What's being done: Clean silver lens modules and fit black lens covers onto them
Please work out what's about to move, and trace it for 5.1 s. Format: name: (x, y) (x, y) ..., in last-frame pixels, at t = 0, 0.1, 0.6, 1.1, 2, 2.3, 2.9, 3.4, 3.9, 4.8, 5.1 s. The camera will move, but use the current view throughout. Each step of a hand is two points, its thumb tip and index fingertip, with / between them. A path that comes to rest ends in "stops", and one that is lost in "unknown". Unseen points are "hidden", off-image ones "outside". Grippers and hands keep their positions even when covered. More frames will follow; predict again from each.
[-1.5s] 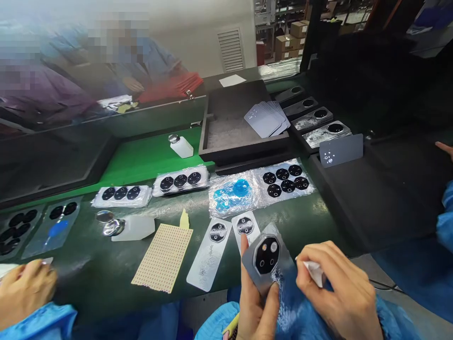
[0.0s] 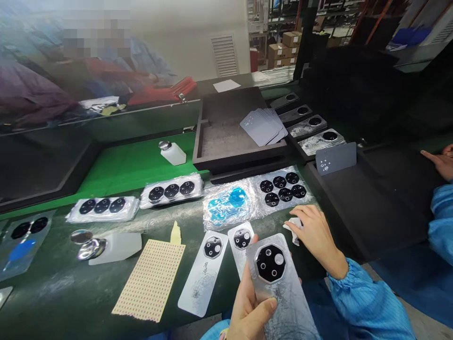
silver phone back panel: (282, 293) (273, 283) (262, 274) (267, 282) (282, 305) (283, 306) (284, 308) (281, 319) (279, 339) outside outside
round black lens cover: (299, 191) (299, 191) (298, 191) (282, 234) (275, 262) (276, 263) (278, 265) (269, 275) (263, 288) (275, 330) (284, 317)
left hand: (274, 296)/(255, 238) (267, 284)/(245, 235) (256, 261)/(227, 233) unknown
right hand: (288, 216)/(288, 215) (298, 202)/(294, 195) (299, 196)/(295, 185) (290, 237)/(276, 220) (280, 275)/(265, 251) (281, 279)/(266, 251) (283, 252)/(275, 255) (270, 262)/(272, 255) (259, 273)/(260, 269) (273, 297)/(275, 313) (285, 278)/(286, 302)

